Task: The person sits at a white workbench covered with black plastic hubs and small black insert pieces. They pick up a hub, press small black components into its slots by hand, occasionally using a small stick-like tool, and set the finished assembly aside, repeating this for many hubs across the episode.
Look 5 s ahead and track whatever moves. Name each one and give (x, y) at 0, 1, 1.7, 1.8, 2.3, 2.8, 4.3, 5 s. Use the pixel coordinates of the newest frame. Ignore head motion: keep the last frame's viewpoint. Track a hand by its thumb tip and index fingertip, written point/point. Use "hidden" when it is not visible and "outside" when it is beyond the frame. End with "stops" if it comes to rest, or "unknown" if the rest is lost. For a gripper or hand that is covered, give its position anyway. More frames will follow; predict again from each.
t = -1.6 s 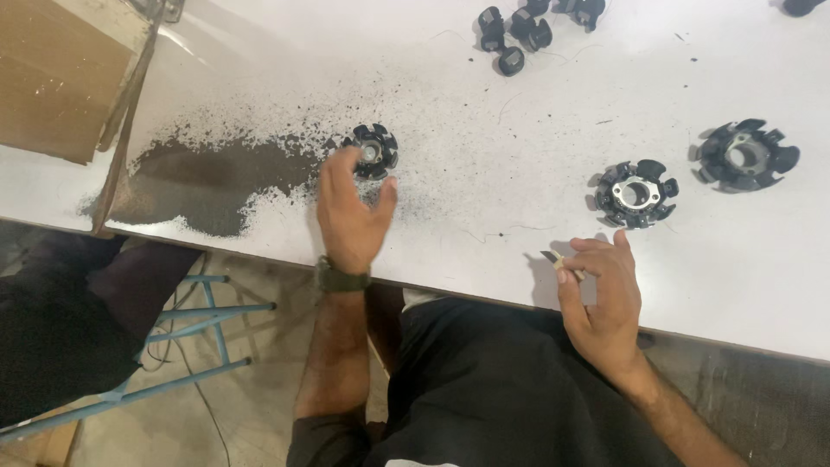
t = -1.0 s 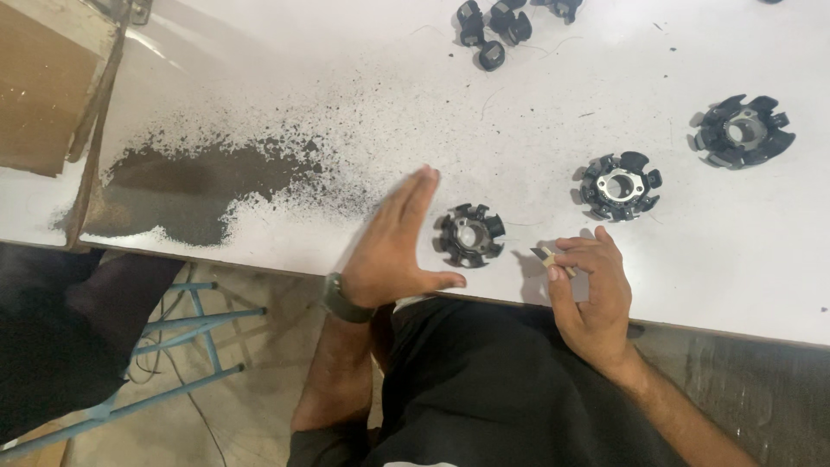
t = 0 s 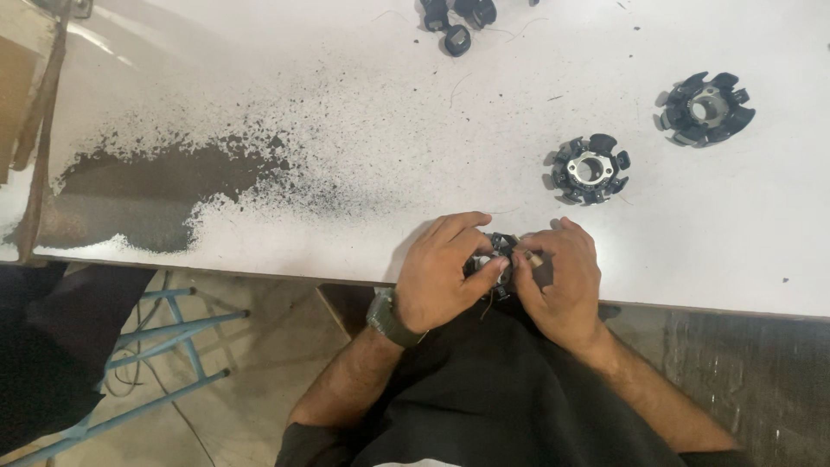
small blade tool with cream handle: (530, 258) (528, 283) (525, 284) (526, 283) (526, 284) (520, 286) (527, 263) (532, 271)
left hand: (498, 264)/(483, 251) (491, 266)/(487, 253) (490, 280)/(486, 270) (491, 272)/(486, 264) (485, 268)/(478, 266) (480, 269)/(475, 266) (489, 268)/(482, 242) (491, 264)/(494, 249)
right hand: (519, 255)/(529, 241) (517, 278)/(520, 269) (513, 277)/(516, 270) (512, 277)/(516, 270) (513, 276)/(520, 274) (510, 276)/(512, 275) (517, 260)/(525, 249) (521, 265)/(529, 258)

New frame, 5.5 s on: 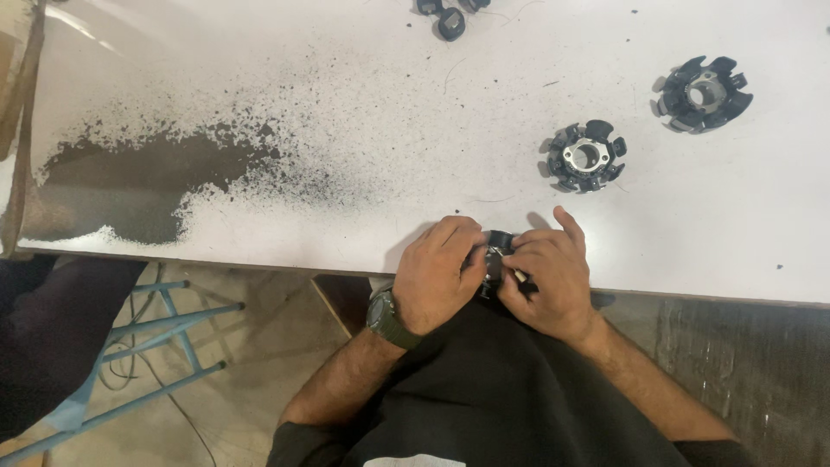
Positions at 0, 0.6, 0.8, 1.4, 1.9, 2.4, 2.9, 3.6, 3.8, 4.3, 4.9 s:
black slotted hub with metal center: (494, 261) (486, 257) (484, 256) (494, 263) (613, 174) (617, 148) (599, 153) (754, 51) (751, 53) (636, 133) outside
black slotted hub with metal center: (585, 157) (585, 157) (585, 157) (585, 157) (585, 157) (583, 163) (582, 170) (717, 79) (706, 78) (588, 140) outside
black slotted hub with metal center: (702, 95) (702, 95) (702, 95) (702, 95) (702, 95) (702, 95) (702, 95) (698, 98) (686, 93) (576, 149) (809, 208)
small blade tool with cream handle: (519, 274) (512, 277) (509, 276) (563, 246) (600, 233) hidden hidden (601, 237) stops
left hand: (480, 252)/(480, 236) (471, 265)/(470, 252) (470, 265)/(469, 252) (472, 267)/(438, 198) (604, 227)/(615, 118) (577, 210)/(587, 106) (485, 259)/(476, 191) (480, 259)/(474, 198) (487, 259)/(479, 198) (478, 248)/(471, 197) (481, 237)/(470, 189)
right hand: (506, 270)/(509, 262) (501, 268)/(502, 263) (497, 266)/(499, 263) (559, 254)/(584, 244) (601, 242)/(613, 231) (585, 203)/(627, 150) (561, 197)/(599, 165) (668, 117)/(763, 49) (667, 120)/(745, 50) (589, 193)/(611, 134) (793, 243)/outside

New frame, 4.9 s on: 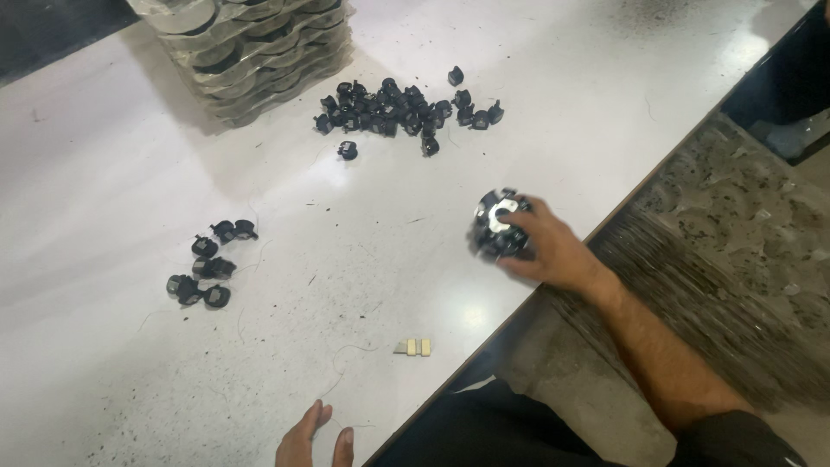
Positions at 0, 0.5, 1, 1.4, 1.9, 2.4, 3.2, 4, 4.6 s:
black slotted hub with metal center: (503, 218) (467, 270) (623, 24) hidden hidden hidden hidden hidden hidden
black slotted hub with metal center: (495, 231) (459, 282) (618, 40) hidden hidden hidden hidden hidden hidden
black slotted hub with metal center: (489, 243) (454, 293) (612, 56) hidden hidden hidden hidden hidden hidden
small blade tool with cream handle: (414, 348) (414, 348) (414, 348) (414, 348) (414, 348) (414, 348) (382, 364) (390, 338) (377, 352)
left hand: (350, 421)/(314, 392) (348, 418)/(315, 389) (348, 415)/(316, 387) (352, 421)/(318, 387) (350, 429)/(320, 390) (352, 430)/(323, 394) (353, 394)/(322, 357) (243, 406)/(190, 385) outside
right hand: (501, 265)/(498, 218) (475, 312)/(454, 272) (570, 151)/(611, 110) (569, 153)/(586, 142) (565, 156)/(582, 144) (539, 204)/(557, 179) (389, 393)/(369, 380) (403, 356)/(401, 342) (386, 358)/(381, 342)

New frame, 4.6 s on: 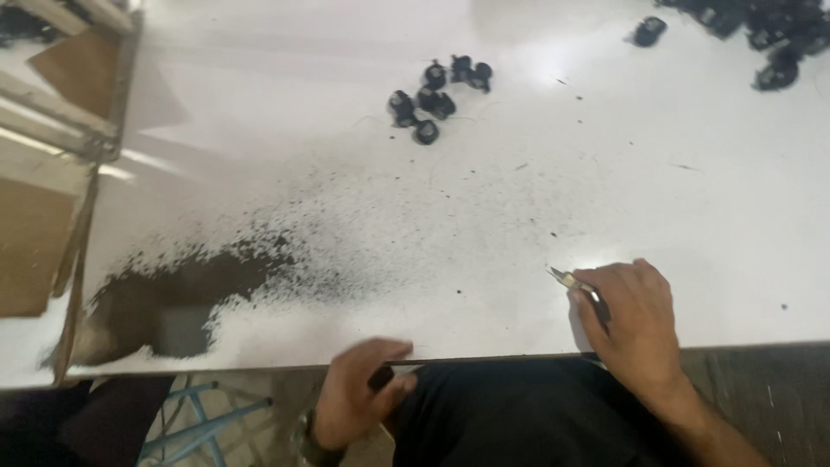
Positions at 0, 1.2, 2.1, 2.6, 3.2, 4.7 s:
small blade tool with cream handle: (568, 282) (579, 278) (572, 285) (561, 279) (563, 315) (543, 336)
black slotted hub with metal center: hidden (290, 222) (496, 311) (509, 315) stops
left hand: (411, 380)/(402, 350) (418, 145)/(375, 94) (519, 348)/(486, 266) (515, 314)/(502, 300) (509, 321)/(508, 300) (509, 322)/(501, 316)
right hand: (576, 293)/(581, 276) (584, 301)/(587, 277) (562, 298)/(569, 277) (568, 302)/(566, 280) (557, 322)/(564, 306) (528, 334)/(526, 318)

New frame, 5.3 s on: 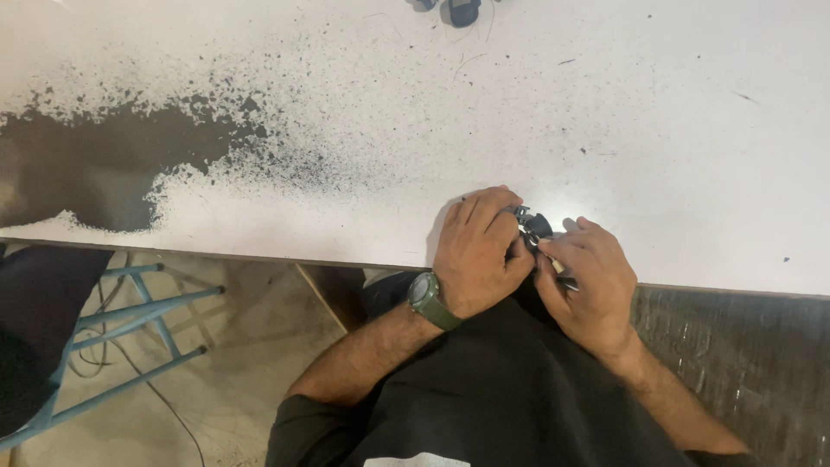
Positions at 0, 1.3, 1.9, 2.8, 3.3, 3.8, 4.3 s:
small blade tool with cream handle: (555, 263) (572, 248) (580, 238) (554, 266) (552, 263) (604, 236) (695, 157)
black slotted hub with metal center: (528, 231) (524, 243) (532, 243) (521, 245) (517, 251) (571, 228) (662, 160)
black slotted hub with metal center: hidden (268, 111) (268, 111) (268, 111) (268, 111) (280, 129) (467, 216)
left hand: (514, 241)/(512, 230) (513, 234)/(516, 219) (525, 243)/(532, 229) (499, 246)/(507, 232) (497, 254)/(498, 245) (317, 166)/(211, 88) (495, 253)/(460, 166)
right hand: (541, 256)/(549, 244) (557, 243)/(573, 231) (561, 239)/(571, 223) (534, 257)/(543, 248) (534, 254)/(541, 242) (586, 230)/(602, 214) (685, 160)/(701, 155)

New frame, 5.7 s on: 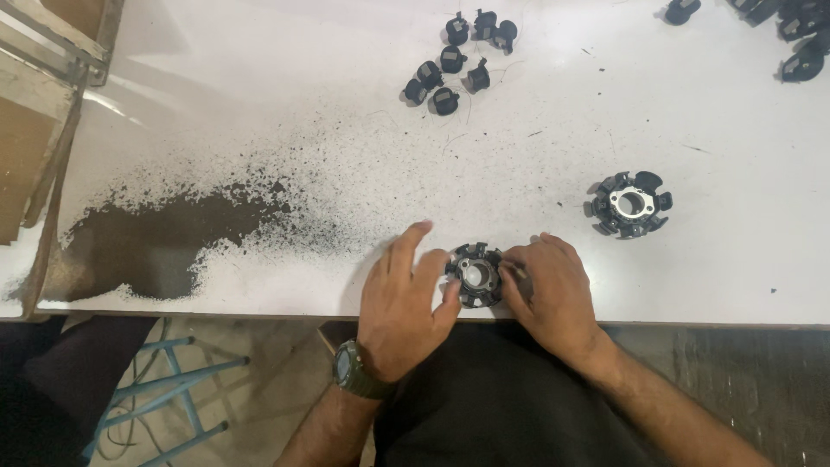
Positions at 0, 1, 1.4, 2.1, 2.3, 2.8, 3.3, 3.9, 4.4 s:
small blade tool with cream handle: (514, 269) (515, 286) (511, 281) (501, 287) (504, 286) (515, 276) (520, 276) (522, 271) (510, 292)
left hand: (450, 282)/(445, 264) (477, 274)/(475, 264) (483, 273)/(478, 265) (473, 276)/(465, 274) (468, 274)/(460, 263) (474, 278)/(459, 259) (475, 274)/(467, 252) (478, 277)/(481, 265) (470, 275)/(470, 263)
right hand: (503, 272)/(508, 257) (502, 288)/(505, 271) (503, 283)/(504, 267) (494, 284)/(491, 275) (495, 285)/(496, 272) (502, 274)/(504, 263) (507, 275)/(511, 264) (508, 273)/(513, 262) (498, 287)/(498, 276)

